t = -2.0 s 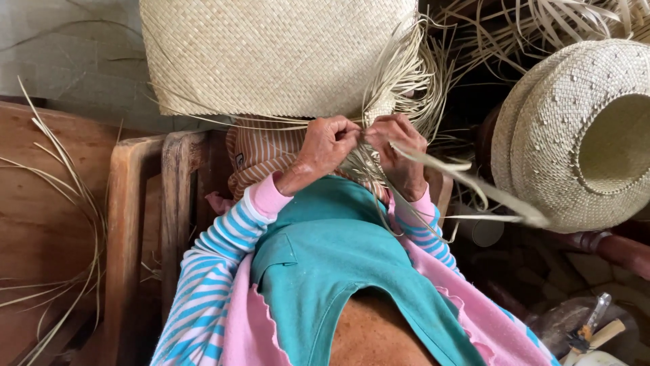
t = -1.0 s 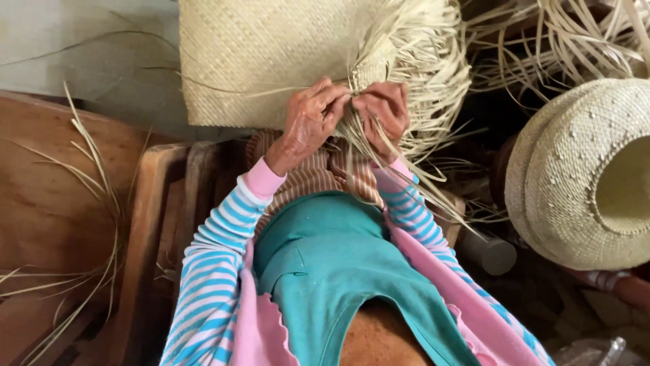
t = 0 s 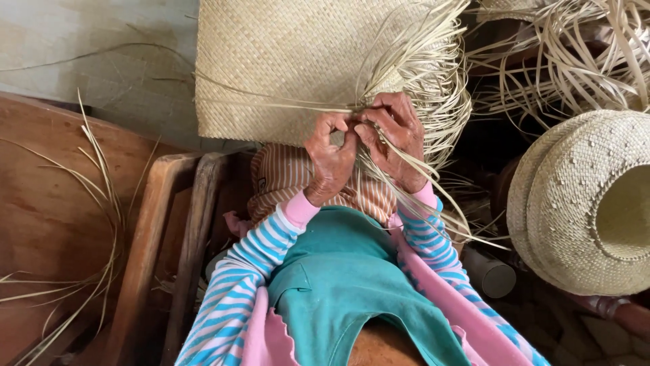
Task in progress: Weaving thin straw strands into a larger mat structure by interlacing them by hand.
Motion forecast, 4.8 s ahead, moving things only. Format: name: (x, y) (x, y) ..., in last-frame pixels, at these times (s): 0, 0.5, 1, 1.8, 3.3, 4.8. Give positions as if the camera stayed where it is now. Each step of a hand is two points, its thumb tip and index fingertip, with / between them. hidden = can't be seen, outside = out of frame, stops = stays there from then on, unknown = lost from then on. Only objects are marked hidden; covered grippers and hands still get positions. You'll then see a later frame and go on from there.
woven straw mat with loose fringe: (330, 73) (326, 68) (329, 80) (329, 87) (318, 97) (316, 90)
left hand: (351, 122)/(343, 130) (360, 132)/(356, 146) (361, 132)/(358, 144) (362, 135)/(362, 141) (369, 131)/(374, 135) (372, 135)/(372, 135)
right hand: (358, 121)/(364, 121) (370, 127)/(368, 127) (389, 152)/(398, 119) (372, 127)/(374, 128) (377, 140)/(375, 141) (371, 131)/(374, 131)

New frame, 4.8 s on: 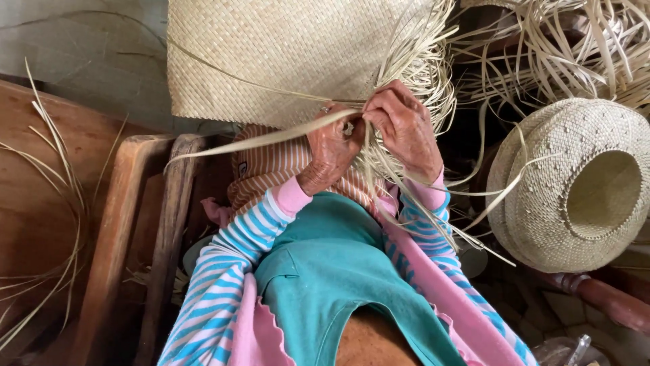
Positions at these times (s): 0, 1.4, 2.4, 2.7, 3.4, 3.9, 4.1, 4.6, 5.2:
left hand: (363, 116)/(363, 116) (372, 99)/(357, 98) (366, 126)/(373, 123) (369, 125)/(376, 124) (360, 128)/(364, 129) (360, 125)/(353, 126) (368, 130)/(365, 140) (366, 130)/(364, 139) (367, 130)/(369, 132)
right hand: (364, 110)/(368, 110) (428, 129)/(424, 116) (374, 116)/(376, 108) (380, 121)/(379, 121) (383, 123)/(374, 127) (369, 124)/(372, 122) (372, 124)/(370, 117) (413, 131)/(413, 133) (389, 125)/(388, 125)

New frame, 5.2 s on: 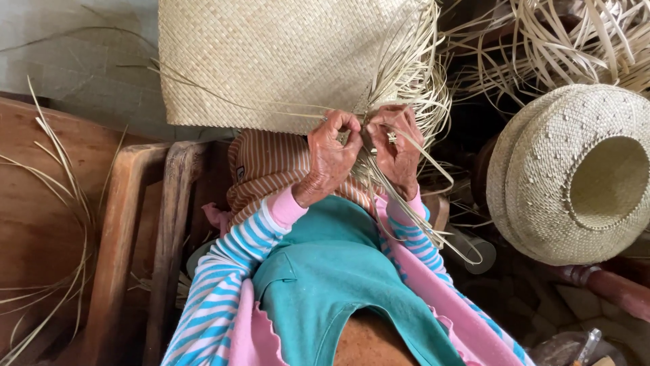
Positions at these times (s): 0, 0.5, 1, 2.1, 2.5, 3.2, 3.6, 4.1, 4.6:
left hand: (354, 129)/(355, 131) (362, 123)/(361, 131) (363, 129)/(365, 131) (360, 127)/(357, 119) (380, 175)/(381, 171) (361, 124)/(361, 128) (365, 132)/(369, 132) (359, 131)/(364, 129) (358, 131)/(351, 116)
right hand: (373, 123)/(372, 123) (373, 135)/(370, 136) (368, 126)/(373, 126) (466, 177)/(444, 166) (461, 149)/(462, 143) (375, 127)/(376, 116) (367, 126)/(369, 126) (370, 134)/(369, 131) (367, 134)/(369, 135)

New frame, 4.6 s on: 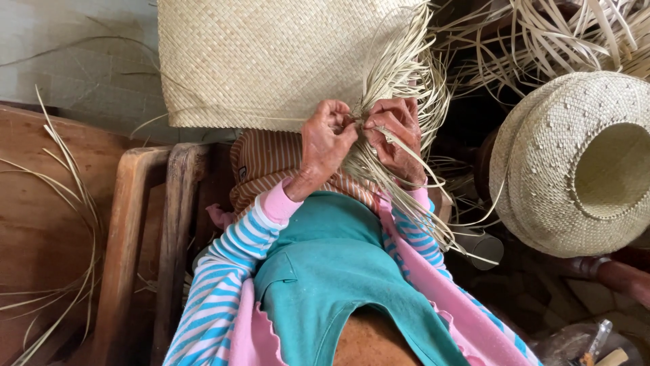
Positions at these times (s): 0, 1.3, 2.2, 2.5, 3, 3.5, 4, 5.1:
woven straw mat with loose fringe: (297, 67) (294, 69) (295, 71) (294, 69) (283, 64) (279, 63) (284, 57) (286, 64)
left hand: (355, 125)/(348, 110) (355, 129)/(347, 125) (362, 126)/(365, 127) (332, 89)/(334, 97) (313, 88)/(307, 104) (323, 105)/(325, 104) (333, 109)/(334, 104) (345, 116)/(345, 117)
right hand: (363, 126)/(365, 128) (374, 117)/(374, 118) (360, 115)/(371, 112) (389, 173)/(391, 163) (433, 114)/(424, 116) (352, 81)/(325, 77) (293, 93)/(314, 90) (333, 87)/(334, 97)

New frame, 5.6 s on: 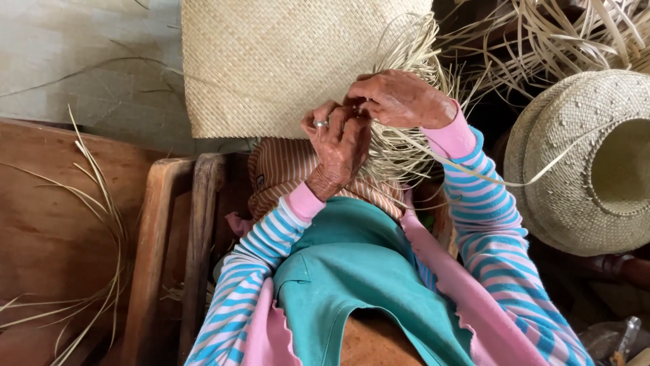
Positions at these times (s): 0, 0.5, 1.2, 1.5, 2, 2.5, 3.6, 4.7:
woven straw mat with loose fringe: (313, 73) (314, 72) (325, 70) (337, 63) (337, 70) (333, 78) (314, 84) (312, 87)
left hand: (358, 117)/(362, 124) (368, 107)/(360, 108) (361, 97)/(350, 113) (370, 125)/(366, 134) (357, 108)/(339, 123) (355, 126)/(351, 129) (364, 134)/(364, 134) (352, 131)/(354, 133)
right hand: (368, 103)/(355, 100) (369, 99)/(374, 98) (370, 65)/(365, 71) (405, 81)/(413, 62) (363, 148)/(368, 121) (370, 147)/(370, 127) (376, 117)/(382, 125) (377, 149)/(376, 150)

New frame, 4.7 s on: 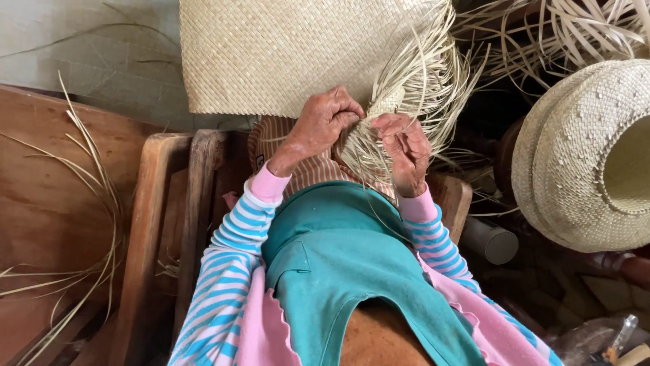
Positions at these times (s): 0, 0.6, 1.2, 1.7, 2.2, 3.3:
left hand: (359, 113)/(361, 115) (361, 112)/(352, 128) (370, 117)/(365, 125) (360, 123)/(355, 131) (364, 123)/(365, 121) (375, 117)/(366, 111)
right hand: (385, 133)/(383, 135) (384, 131)/(384, 131) (379, 139)/(380, 136) (370, 110)/(378, 115) (390, 115)/(388, 117) (423, 153)/(435, 126)

